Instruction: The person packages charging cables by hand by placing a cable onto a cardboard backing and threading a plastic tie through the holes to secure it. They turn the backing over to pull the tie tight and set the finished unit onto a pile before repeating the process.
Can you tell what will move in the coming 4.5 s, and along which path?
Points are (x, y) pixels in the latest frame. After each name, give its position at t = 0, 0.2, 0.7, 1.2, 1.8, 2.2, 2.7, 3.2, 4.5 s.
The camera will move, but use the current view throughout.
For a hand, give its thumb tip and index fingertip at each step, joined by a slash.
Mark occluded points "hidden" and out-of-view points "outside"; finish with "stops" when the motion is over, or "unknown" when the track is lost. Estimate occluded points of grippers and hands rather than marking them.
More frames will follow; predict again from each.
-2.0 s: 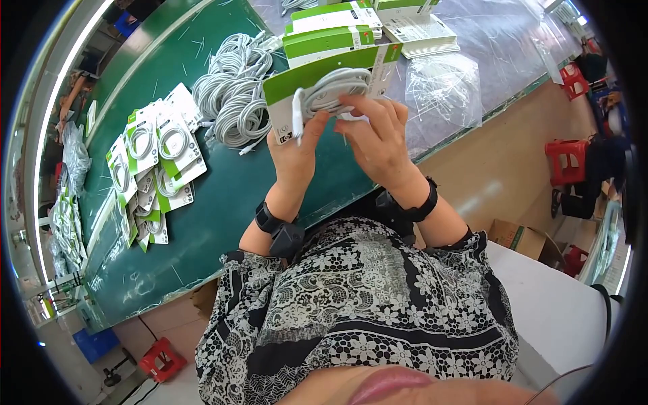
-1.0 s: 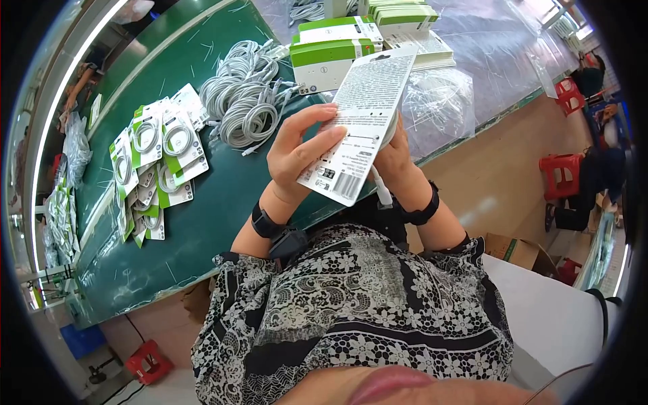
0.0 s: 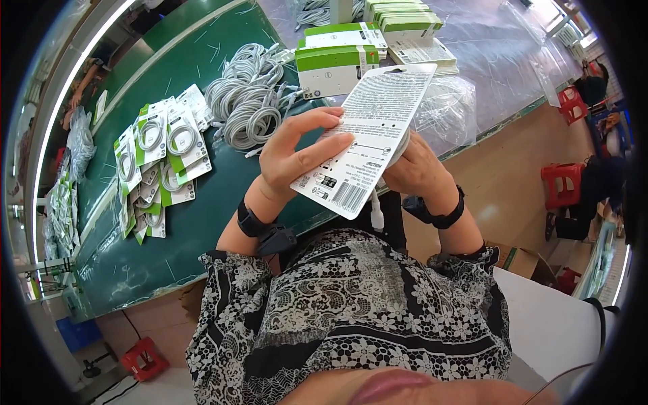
green and white cardboard backing card: (367, 138) (352, 116) (335, 97) (336, 92) (338, 94) (352, 109) (338, 99) (364, 121) (354, 125)
coiled white charging cable: (401, 148) (370, 125) (338, 101) (340, 97) (350, 106) (366, 118) (332, 102) (353, 122) (348, 126)
thin white plastic tie: hidden hidden (349, 124) (349, 120) (357, 122) (351, 124) (345, 127) (358, 154) (357, 150)
left hand: (345, 154)/(351, 136) (339, 136)/(340, 117) (330, 123)/(319, 102) (334, 122)/(318, 100) (340, 123)/(324, 101) (347, 135)/(336, 119) (327, 124)/(321, 107) (344, 142)/(348, 128) (345, 147)/(343, 131)
right hand: (372, 160)/(364, 145) (363, 158)/(359, 148) (359, 121)/(365, 117) (356, 125)/(358, 117) (366, 127)/(368, 120) (367, 128)/(369, 120) (397, 113)/(398, 108) (368, 145)/(366, 124) (378, 143)/(372, 148)

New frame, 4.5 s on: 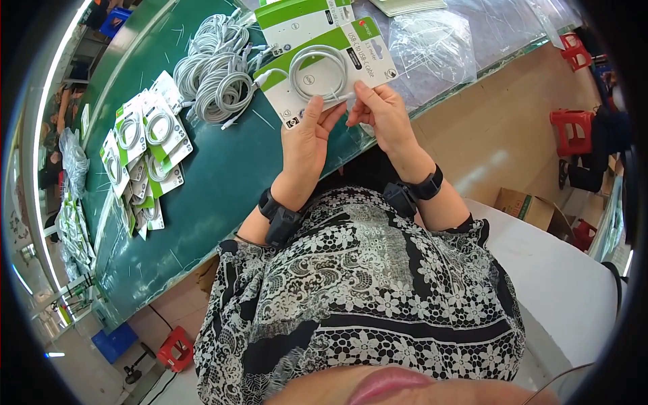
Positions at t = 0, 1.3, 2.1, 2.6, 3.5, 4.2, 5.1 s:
green and white cardboard backing card: (325, 71) (316, 81) (336, 123) (338, 98) (348, 101) (351, 101) (362, 106)
coiled white charging cable: (318, 74) (316, 83) (336, 124) (340, 102) (350, 104) (348, 104) (369, 105)
left hand: (316, 97)/(314, 80) (307, 113)/(303, 92) (310, 109)/(325, 114) (315, 109)/(334, 112) (332, 125)/(325, 116) (333, 121)/(321, 119) (355, 121)/(358, 110)
right hand: (358, 87)/(352, 94) (344, 95)/(335, 98) (357, 104)/(352, 103) (335, 125)/(340, 114) (350, 122)/(353, 116) (350, 125)/(354, 118) (376, 128)/(370, 116)

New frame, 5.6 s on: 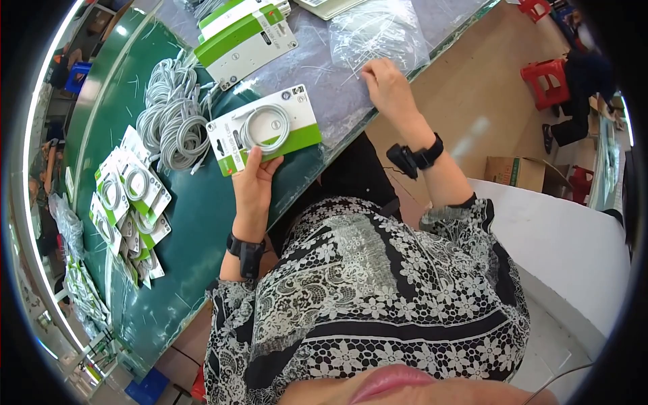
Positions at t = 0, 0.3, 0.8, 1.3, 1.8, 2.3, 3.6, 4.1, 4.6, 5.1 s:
green and white cardboard backing card: (264, 130) (271, 116) (271, 92) (273, 79) (256, 79) (259, 81) (290, 81) (294, 86) stops
coiled white charging cable: (264, 129) (272, 117) (265, 93) (265, 85) (247, 91) hidden (279, 88) (285, 92) stops
thin white plastic tie: hidden hidden (355, 92) (304, 121) (284, 119) (285, 119) hidden hidden hidden hidden
left hand: (257, 152)/(253, 134) (263, 138)/(259, 122) (253, 115)/(260, 104) (247, 111)/(265, 102) (246, 112)/(261, 108) (256, 113)/(264, 108) (260, 114)/(281, 103) (265, 116)/(284, 110) stops
right hand: (360, 77)/(363, 71) (342, 59)/(352, 56) (363, 92)/(360, 88) (330, 116)/(325, 114) (313, 112)/(309, 110) (313, 114)/(310, 112) (325, 112)/(311, 107) stops

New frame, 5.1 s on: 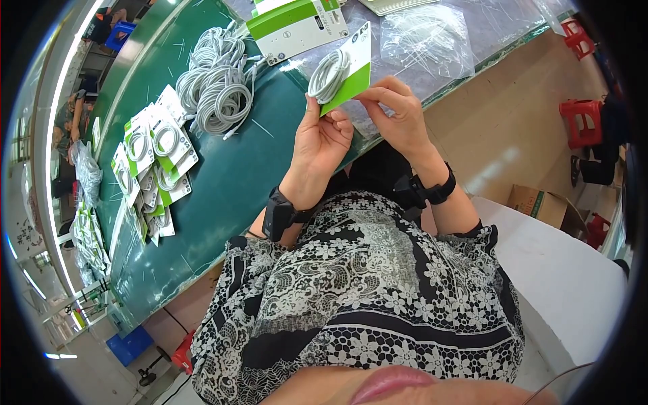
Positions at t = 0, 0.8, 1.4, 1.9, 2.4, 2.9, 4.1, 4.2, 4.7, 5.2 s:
green and white cardboard backing card: (339, 71) (306, 70) (313, 72) (316, 71) (317, 71) (322, 80) (331, 81) (329, 81) (326, 83) (323, 76)
thin white plastic tie: hidden (331, 112) (333, 108) (332, 106) (333, 108) hidden (347, 108) (345, 109) (340, 108) (336, 107)
left hand: (304, 94)/(325, 93) (314, 100)/(314, 102) (321, 99)/(319, 105) (321, 99)/(320, 106) (321, 101)/(322, 107) (317, 98)/(330, 99) (329, 102)/(328, 83) (329, 102)/(326, 84) (329, 101)/(326, 86) (317, 102)/(318, 86)
right hand: (367, 100)/(357, 93) (365, 112)/(351, 107) (364, 108)/(354, 104) (365, 109)/(353, 105) (365, 108)/(355, 105) (359, 108)/(347, 99) (357, 100)/(341, 47) (358, 97)/(339, 47) (355, 102)/(339, 69) (349, 111)/(342, 112)

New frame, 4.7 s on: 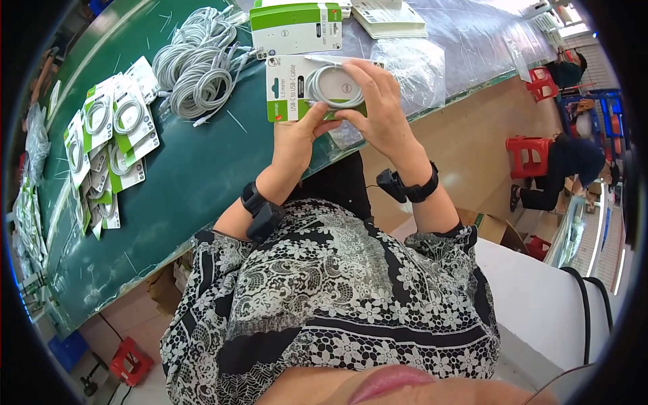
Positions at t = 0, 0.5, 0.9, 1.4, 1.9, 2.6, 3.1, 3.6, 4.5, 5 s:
green and white cardboard backing card: (326, 88) (325, 81) (328, 82) (348, 103) (366, 120) (358, 125) (352, 121) (326, 59) (310, 58) (312, 60)
coiled white charging cable: (334, 87) (338, 83) (340, 86) hidden hidden hidden hidden (342, 66) (328, 62) (330, 65)
thin white plastic tie: (330, 114) (334, 112) (337, 105) (346, 73) (349, 73) hidden hidden (351, 94) (338, 80) (334, 82)
left hand: (323, 105)/(321, 91) (314, 103)/(317, 89) (321, 104)/(321, 89) (336, 112)/(337, 88) (352, 123)/(356, 89) (344, 128)/(347, 95) (342, 124)/(345, 88) (326, 88)/(319, 64) (313, 85)/(297, 60) (315, 89)/(301, 64)
right hand: (348, 111)/(350, 78) (343, 118)/(341, 117) (344, 113)/(343, 110) (344, 113)/(344, 106) (373, 109)/(353, 81) (352, 106)/(324, 93) (357, 116)/(332, 102) (364, 99)/(379, 85) (352, 89)/(351, 78) (350, 91)/(350, 81)

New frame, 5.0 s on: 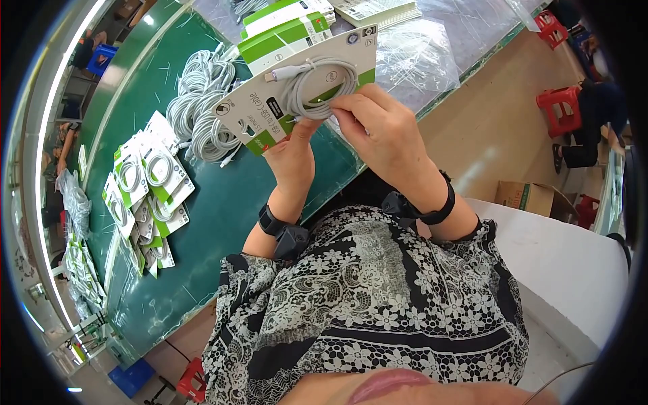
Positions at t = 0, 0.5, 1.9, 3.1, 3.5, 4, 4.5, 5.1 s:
green and white cardboard backing card: (301, 88) (340, 124) (314, 94) (313, 91) (303, 92) (324, 99) (337, 105) (333, 103)
coiled white charging cable: (320, 87) hidden (328, 88) (301, 95) (292, 90) (328, 96) (348, 102) (350, 98)
left hand: (313, 116)/(292, 94) (329, 128)/(319, 114) (319, 121)/(308, 112) (319, 115)/(315, 104) (302, 118)/(299, 103) (311, 118)/(317, 106) (324, 123)/(332, 113) (327, 122)/(334, 108)
right hand: (343, 111)/(340, 102) (352, 117)/(348, 103) (305, 127)/(303, 120) (266, 152)/(268, 147) (310, 117)/(302, 101) (361, 114)/(350, 103) (360, 127)/(350, 111) (355, 131)/(357, 114)

